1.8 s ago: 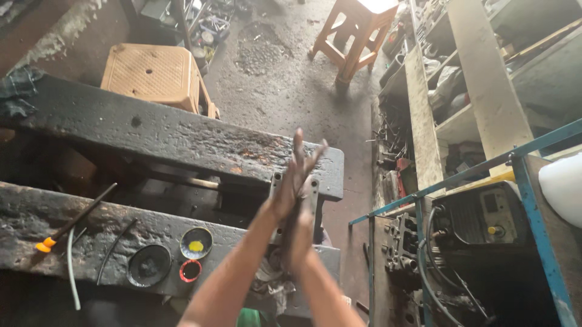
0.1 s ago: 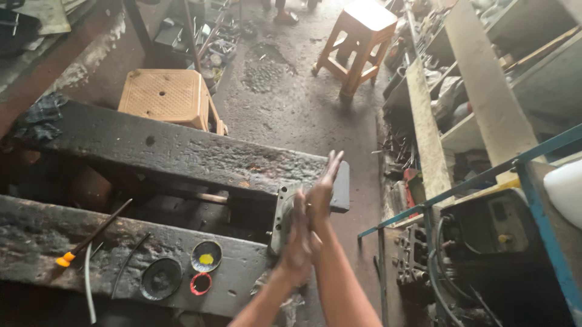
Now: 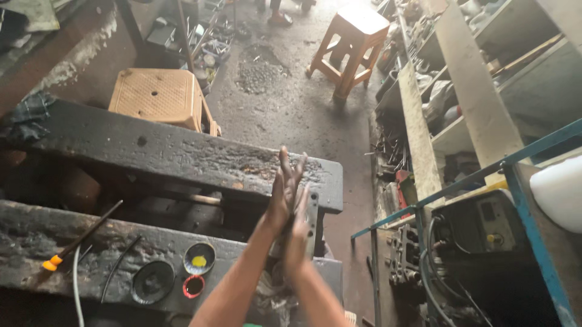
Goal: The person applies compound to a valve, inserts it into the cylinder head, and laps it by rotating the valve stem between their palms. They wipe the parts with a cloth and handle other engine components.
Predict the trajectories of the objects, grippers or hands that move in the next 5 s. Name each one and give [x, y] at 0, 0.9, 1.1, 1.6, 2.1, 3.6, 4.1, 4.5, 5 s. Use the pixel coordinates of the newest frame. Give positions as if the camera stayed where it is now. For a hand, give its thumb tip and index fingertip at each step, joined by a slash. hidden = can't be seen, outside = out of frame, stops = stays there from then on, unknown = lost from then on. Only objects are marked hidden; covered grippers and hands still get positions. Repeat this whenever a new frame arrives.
valve lapping stick: hidden hidden [312, 216] [303, 213] [290, 220] [302, 219] stops
steel engine valve: hidden hidden hidden [288, 214] [279, 223] [285, 228] stops
left hand: [292, 193]/[307, 169] [291, 202]/[306, 175] [305, 222]/[295, 184] [324, 271]/[298, 221] [209, 293]/[194, 261] [272, 249]/[280, 219] stops
right hand: [317, 195]/[315, 178] [310, 194]/[314, 179] [307, 182]/[337, 166] [331, 168]/[333, 152] [310, 186]/[312, 207] [292, 222]/[300, 217] [298, 217]/[298, 211] [300, 219]/[296, 212] [305, 214]/[301, 207]

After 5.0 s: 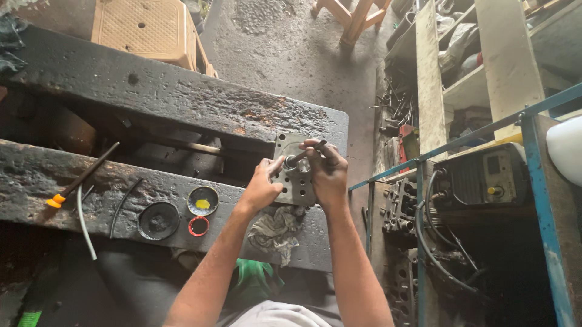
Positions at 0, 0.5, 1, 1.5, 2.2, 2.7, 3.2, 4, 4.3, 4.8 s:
steel engine valve: [290, 162] [292, 161] hidden hidden hidden hidden hidden hidden [290, 150] [291, 158]
left hand: [278, 185]/[284, 156] [276, 183]/[285, 157] [280, 254]/[282, 239] [273, 243]/[272, 233] [312, 124]/[320, 99] [302, 126]/[311, 107] [297, 130]/[302, 115] [293, 106]/[294, 77] [335, 174]/[310, 135] [324, 230]/[304, 183]
right hand: [310, 150]/[306, 144] [306, 158]/[303, 151] [322, 128]/[312, 147] [323, 122]/[319, 149] [327, 114]/[317, 110] [319, 140]/[330, 123] [331, 129]/[330, 113] [313, 139]/[322, 119] [331, 113]/[341, 95] [349, 104]/[348, 87]

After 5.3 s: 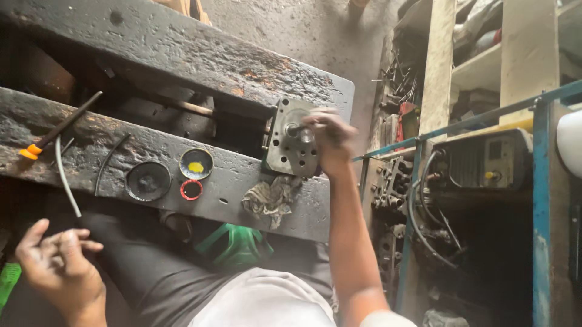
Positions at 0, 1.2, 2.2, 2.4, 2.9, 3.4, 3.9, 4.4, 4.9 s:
valve lapping stick: [306, 128] [508, 282] [453, 229] [416, 219] [409, 224] [523, 289] [418, 230] [283, 198] [283, 199]
steel engine valve: [292, 131] [414, 225] [357, 239] [341, 234] [331, 241] [356, 189] [531, 147] [128, 161] outside
purple cloth: hidden hidden [356, 215] [334, 228] [319, 225] [334, 212] [488, 208] [198, 305] [154, 257]
left hand: [73, 238]/[52, 229] [345, 169]/[344, 166] [351, 220]/[343, 218] [326, 251]/[318, 251] [318, 261]/[317, 246] [339, 220]/[341, 217] outside/[578, 68] [163, 284]/[219, 261] [58, 240]/[112, 208]
right hand: [321, 125]/[317, 118] [453, 243]/[444, 240] [410, 226]/[395, 229] [368, 221]/[353, 227] [358, 227]/[346, 231] [438, 244]/[435, 241] [373, 238]/[368, 241] [302, 209]/[304, 206] [263, 294]/[251, 280]

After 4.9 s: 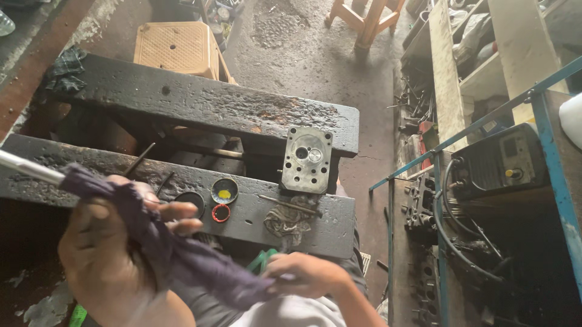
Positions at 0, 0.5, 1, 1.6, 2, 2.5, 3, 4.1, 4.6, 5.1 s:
steel engine valve: [36, 170] [279, 247] [281, 254] [286, 230] [277, 236] [288, 245] [288, 239] [288, 234] [273, 220] [255, 209]
purple cloth: [173, 247] [282, 252] [279, 264] [282, 273] [283, 278] [290, 270] [293, 269] [286, 288] [294, 266] [321, 263]
left hand: [104, 209]/[137, 193] [241, 234]/[256, 216] [253, 256]/[269, 237] [240, 247]/[243, 241] [263, 230]/[270, 228] [276, 234]/[281, 218] [284, 231]/[272, 223] [293, 225]/[273, 218] [277, 219]/[278, 207] [262, 210]/[259, 194]
right hand: [275, 294]/[264, 282] [300, 276]/[303, 261] [280, 261]/[272, 248] [313, 268]/[310, 258] [302, 259]/[289, 240] [306, 256]/[288, 234] [308, 251]/[315, 242] [294, 258]/[283, 235] [307, 243]/[294, 232] [326, 242]/[333, 243]

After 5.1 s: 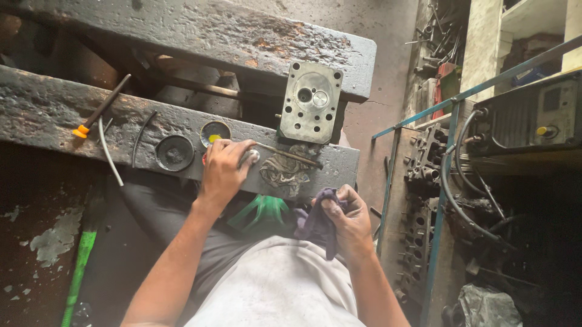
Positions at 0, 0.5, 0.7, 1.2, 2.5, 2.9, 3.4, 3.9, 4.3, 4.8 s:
purple cloth: [318, 223] [285, 195] [324, 182] [314, 138] [320, 126] [308, 65] [352, 123] [344, 131] [338, 137] [338, 137]
dirty grey-white rag: [286, 171] [286, 171] [286, 171] [286, 171] [286, 171] [286, 171] [286, 171] [283, 173] [268, 183] [274, 189]
left hand: [257, 160]/[255, 142] [277, 173]/[275, 162] [289, 187]/[290, 176] [156, 186]/[155, 178] [139, 187]/[140, 181] [135, 191]/[136, 186] [233, 202]/[230, 189] [271, 180]/[270, 178] [236, 158]/[255, 167] [261, 185]/[241, 154]
right hand: [326, 202]/[334, 202] [292, 203]/[281, 197] [329, 170]/[313, 163] [295, 107]/[303, 104] [299, 91]/[299, 99] [288, 96]/[294, 100] [346, 121]/[350, 113] [335, 139]/[333, 132] [293, 192]/[285, 160] [294, 218]/[284, 195]

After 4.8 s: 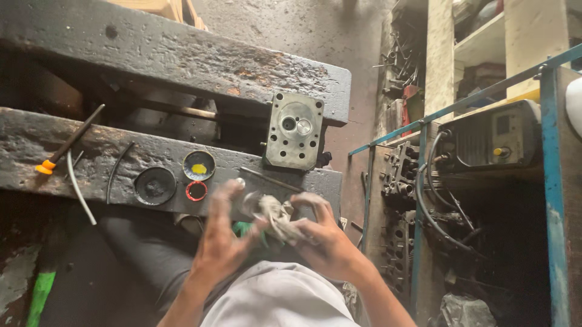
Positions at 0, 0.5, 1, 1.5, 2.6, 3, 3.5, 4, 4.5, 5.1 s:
dirty grey-white rag: [276, 218] [266, 214] [302, 120] [288, 120] [292, 126] [295, 128] [292, 127] [289, 126] stops
left hand: [263, 215]/[242, 185] [252, 188]/[241, 179] [288, 178]/[278, 152] [277, 162]/[262, 134] [292, 164]/[267, 135] [298, 165]/[265, 135] [297, 165]/[265, 134] [296, 162]/[262, 131] [288, 154]/[259, 128] [288, 157]/[256, 129]
right hand: [296, 245]/[287, 224] [284, 231]/[282, 212] [296, 117]/[293, 115] [285, 122]/[291, 125] [285, 142]/[285, 135] [294, 110]/[297, 118] [277, 128]/[281, 127] [288, 120]/[290, 124] [281, 123]/[287, 127] [291, 114]/[288, 113]

